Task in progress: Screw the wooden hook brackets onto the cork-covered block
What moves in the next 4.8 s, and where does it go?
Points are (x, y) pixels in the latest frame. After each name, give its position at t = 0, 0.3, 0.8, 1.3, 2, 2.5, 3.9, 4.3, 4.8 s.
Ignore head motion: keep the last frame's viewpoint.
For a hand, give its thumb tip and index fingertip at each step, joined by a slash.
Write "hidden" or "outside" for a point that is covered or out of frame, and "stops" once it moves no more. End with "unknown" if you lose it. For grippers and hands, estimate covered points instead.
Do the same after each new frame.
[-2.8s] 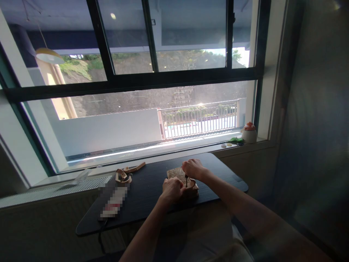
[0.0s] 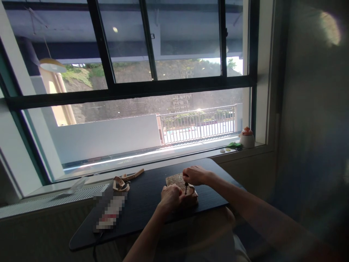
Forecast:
right hand: (184, 177)/(185, 178) (181, 177)/(183, 176) (181, 175)/(183, 176) (177, 177)/(180, 176) (180, 177)/(183, 178) (183, 177)/(185, 178) (180, 172)/(183, 173) (181, 177)/(184, 178) (181, 174)/(184, 176)

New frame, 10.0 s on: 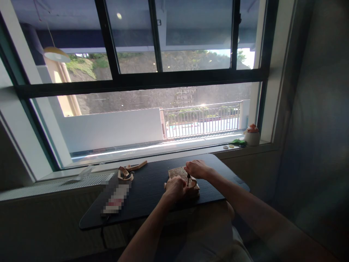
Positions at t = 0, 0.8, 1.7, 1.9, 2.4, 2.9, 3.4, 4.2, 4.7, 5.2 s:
cork-covered block with wooden hook bracket: (184, 180) (185, 181) (184, 181) (183, 181) (183, 181) (183, 183) (182, 187) (180, 196) (174, 168) (180, 173)
black-handled screwdriver: (189, 175) (187, 178) (188, 177) (186, 177) (187, 177) (193, 169) (187, 174) (196, 194) (188, 179) (186, 188)
left hand: (189, 187)/(186, 189) (188, 187)/(186, 189) (189, 187)/(185, 190) (189, 186)/(185, 190) (190, 187)/(185, 190) (162, 177)/(163, 178) (174, 189)/(175, 186) (182, 224)/(185, 216) (165, 176)/(168, 176) (169, 178)/(171, 178)
right hand: (185, 168)/(188, 169) (183, 170)/(186, 171) (184, 171)/(186, 171) (181, 171)/(184, 170) (184, 172)/(186, 172) (197, 167)/(196, 168) (192, 175)/(191, 173) (205, 201)/(202, 195) (192, 182)/(189, 178) (185, 189)/(182, 185)

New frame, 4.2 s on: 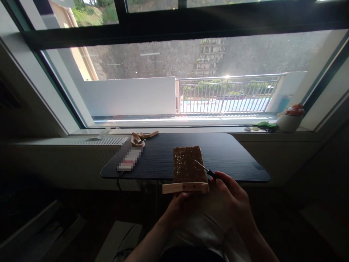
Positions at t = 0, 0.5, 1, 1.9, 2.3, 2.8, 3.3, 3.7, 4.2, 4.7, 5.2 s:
cork-covered block with wooden hook bracket: (189, 170) (186, 142) (192, 148) (195, 150) stops
black-handled screwdriver: (209, 172) (203, 156) (198, 164) (196, 171) (199, 168) (197, 168) (196, 167) (198, 166) (195, 166) (198, 168) (200, 168)
left hand: (189, 194)/(192, 188) (176, 148)/(179, 148) (180, 151)/(182, 151) (191, 164)/(186, 153) stops
right hand: (219, 182)/(216, 174) (207, 160)/(204, 155) (197, 165)/(194, 160) (197, 174)/(192, 169) (200, 169)/(198, 165) (198, 171)/(198, 170) (196, 171)/(195, 171) (197, 164)/(197, 166) (195, 167)/(195, 168) (198, 170)/(198, 163) (204, 174)/(198, 171)

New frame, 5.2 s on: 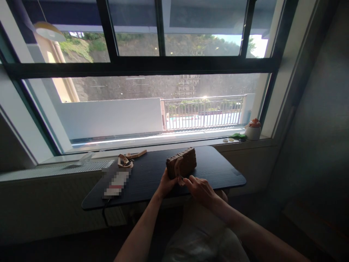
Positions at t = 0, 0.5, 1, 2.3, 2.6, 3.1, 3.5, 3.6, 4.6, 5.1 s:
right hand: (191, 185)/(186, 184) (187, 180)/(188, 175) (187, 180)/(187, 179) (190, 183)/(188, 184) (192, 178)/(191, 181) (189, 184)/(186, 182) (191, 181)/(190, 176) (192, 183)/(187, 179) (189, 181)/(187, 179) (191, 184)/(187, 180)

